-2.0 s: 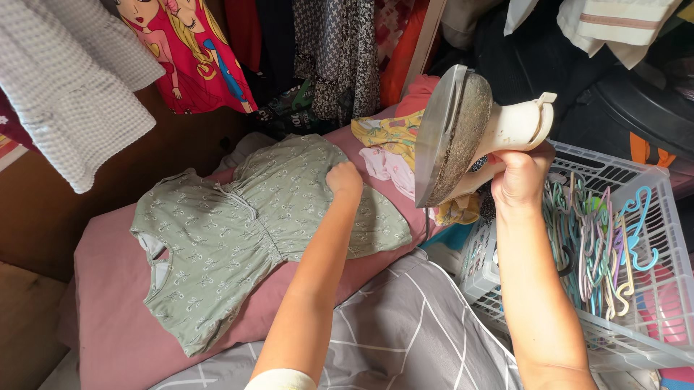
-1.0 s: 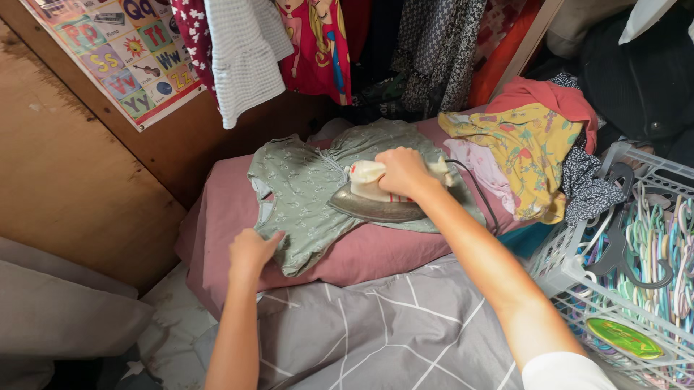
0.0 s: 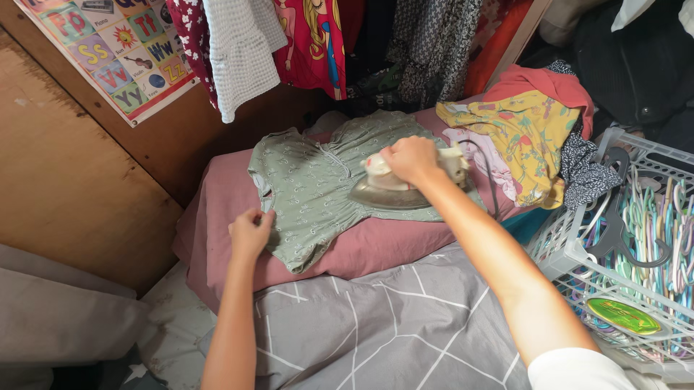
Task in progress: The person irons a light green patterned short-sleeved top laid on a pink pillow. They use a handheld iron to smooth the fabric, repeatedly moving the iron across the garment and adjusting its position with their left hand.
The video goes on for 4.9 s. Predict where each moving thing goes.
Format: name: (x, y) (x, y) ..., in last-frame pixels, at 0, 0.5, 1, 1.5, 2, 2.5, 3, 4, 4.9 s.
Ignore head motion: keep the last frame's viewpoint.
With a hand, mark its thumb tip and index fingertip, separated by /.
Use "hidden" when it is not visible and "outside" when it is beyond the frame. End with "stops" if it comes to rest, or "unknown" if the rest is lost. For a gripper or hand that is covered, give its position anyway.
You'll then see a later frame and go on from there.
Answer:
cream-colored clothes iron: (408, 182) (423, 182) (417, 189) (438, 189) (441, 182) (424, 176) (403, 185) (419, 162) (430, 177)
left hand: (272, 212)/(264, 222) (262, 214)/(255, 220) (256, 210)/(252, 220) (258, 211)/(253, 220) (257, 211)/(253, 220) (261, 212)/(254, 220) (256, 208)/(255, 216) stops
right hand: (384, 148)/(395, 158) (402, 153)/(409, 159) (400, 156)/(409, 165) (420, 157)/(426, 163) (431, 146)/(435, 155) (410, 142)/(413, 148) (385, 153)/(391, 161) (409, 126)/(411, 131) (418, 144)/(428, 153)

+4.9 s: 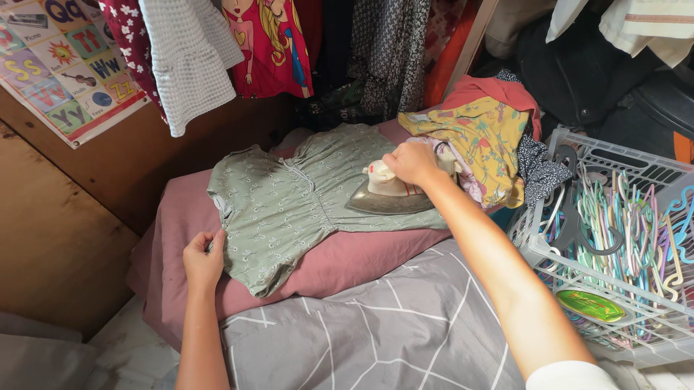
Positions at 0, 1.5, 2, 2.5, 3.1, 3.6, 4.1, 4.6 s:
cream-colored clothes iron: (400, 187) (378, 167) (384, 155) (352, 163) (342, 160) (354, 143) (367, 140) (313, 210)
light green patterned top: (317, 198) (316, 201) (319, 202) (316, 205) (317, 205) (318, 199) (319, 201) (303, 174)
left hand: (222, 231)/(220, 242) (225, 201)/(225, 215) (227, 204)/(230, 217) (225, 204)/(227, 214) (223, 206)/(227, 214) (225, 206)/(228, 215) (225, 208)/(228, 218) (238, 228)/(227, 235)
right hand: (386, 156)/(397, 164) (364, 134)/(369, 140) (370, 123)/(375, 129) (334, 133)/(341, 139) (322, 131)/(331, 141) (338, 113)/(344, 117) (354, 110)/(363, 119) (288, 186)/(300, 192)

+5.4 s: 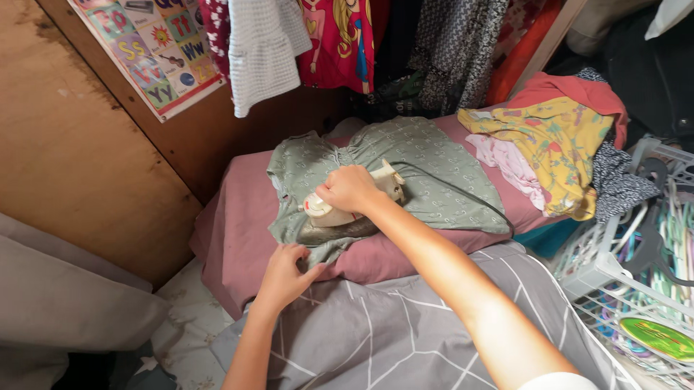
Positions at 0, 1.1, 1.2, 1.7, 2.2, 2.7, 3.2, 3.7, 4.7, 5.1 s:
cream-colored clothes iron: (349, 212) (337, 210) (349, 209) (339, 205) (383, 192) (350, 199) (339, 204) (368, 199) (376, 189) (346, 196)
light green patterned top: (363, 163) (368, 167) (371, 163) (369, 165) (335, 187) (371, 158) (369, 160) (333, 175) (326, 183) (375, 158)
left hand: (321, 266)/(306, 256) (269, 226)/(269, 232) stops
right hand: (321, 189)/(336, 195) (308, 180)/(323, 190) (318, 178)/(329, 189) (304, 174)/(326, 184) (345, 167)/(373, 172) (312, 176)/(336, 179) (299, 182)/(325, 183) (334, 181)/(359, 182) (340, 165)/(365, 170) (305, 171)/(331, 176)

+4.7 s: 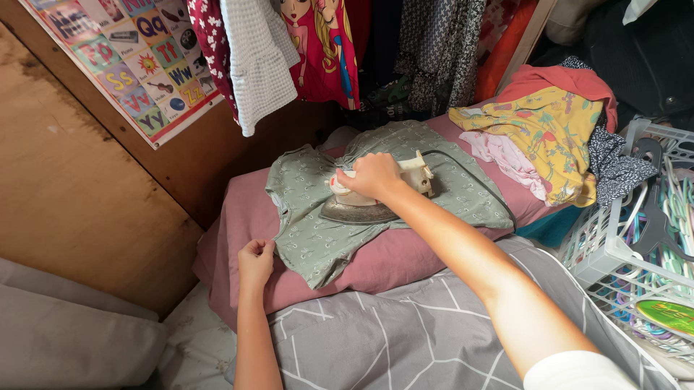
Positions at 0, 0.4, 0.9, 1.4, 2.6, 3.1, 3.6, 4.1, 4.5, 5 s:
cream-colored clothes iron: (375, 196) (346, 206) (349, 188) (363, 166) (316, 181) (314, 178) (352, 173) (325, 175) (323, 170) (345, 174)
light green patterned top: (325, 195) (371, 165) (361, 221) (369, 204) (358, 218) (351, 215) (371, 209) (363, 210) (359, 207) (372, 208)
left hand: (272, 241)/(273, 245) (272, 242)/(274, 247) (281, 224)/(275, 227) (282, 214)/(278, 221) (265, 193)/(265, 196) stops
right hand: (337, 176)/(362, 178) (303, 185)/(329, 188) (312, 160)/(335, 167) (325, 144)/(353, 147) (285, 180)/(305, 162) (284, 184)/(301, 164) (320, 170)/(342, 153) (293, 173)/(311, 154) (290, 165)/(311, 148) (323, 188)/(337, 165)

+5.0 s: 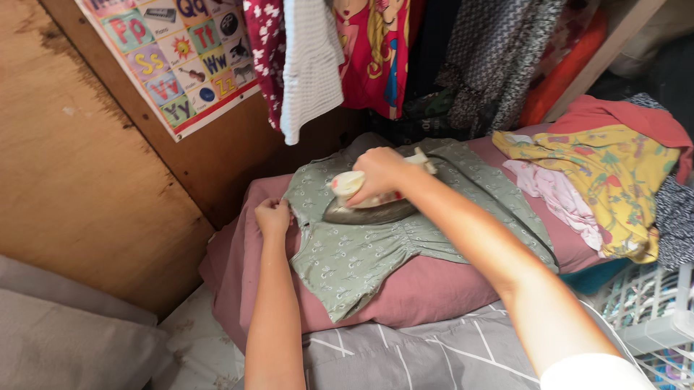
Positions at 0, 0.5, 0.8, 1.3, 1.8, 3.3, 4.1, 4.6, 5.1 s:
cream-colored clothes iron: (377, 196) (412, 195) (468, 192) (515, 230) (479, 243) (465, 241) (459, 227) (464, 211) (478, 189)
left hand: (285, 200)/(287, 203) (281, 201)/(282, 204) (290, 209)/(284, 210) (309, 250)/(297, 252) (298, 247)/(294, 259) (293, 248)/(291, 260) (300, 255)/(289, 271) stops
right hand: (352, 209)/(369, 184) (389, 204)/(402, 181) (448, 153)/(463, 169) (496, 190)/(505, 200) (461, 207)/(468, 217) (448, 205)/(454, 211) (439, 190)/(442, 195) (450, 172)/(454, 179) (466, 150)/(468, 156)

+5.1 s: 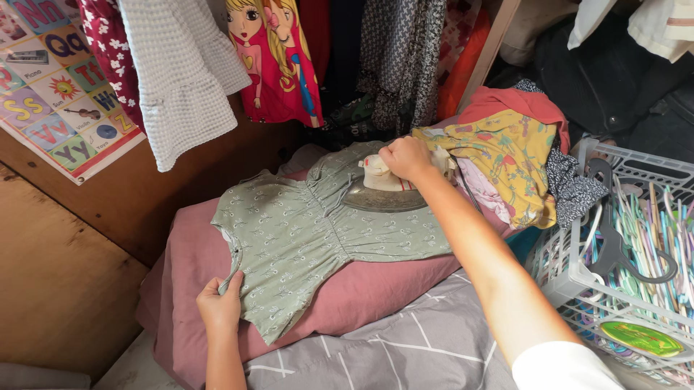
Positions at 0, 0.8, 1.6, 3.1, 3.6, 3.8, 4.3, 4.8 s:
cream-colored clothes iron: (398, 183) (391, 179) (368, 185) (342, 176) (374, 165) (371, 164) (364, 167) (344, 173)
left hand: (238, 272)/(233, 292) (238, 273)/(234, 293) (232, 248)/(198, 247) (211, 219)/(214, 223) (329, 207)/(312, 207) (325, 206)/(314, 207) (302, 184)/(299, 177) (281, 183)/(276, 180)
right hand: (380, 150)/(385, 155) (374, 146)/(379, 152) (347, 155)/(354, 158) (323, 148)/(328, 153) (365, 133)/(374, 141) (360, 133)/(369, 141) (351, 138)/(356, 142) (324, 145)/(334, 153)

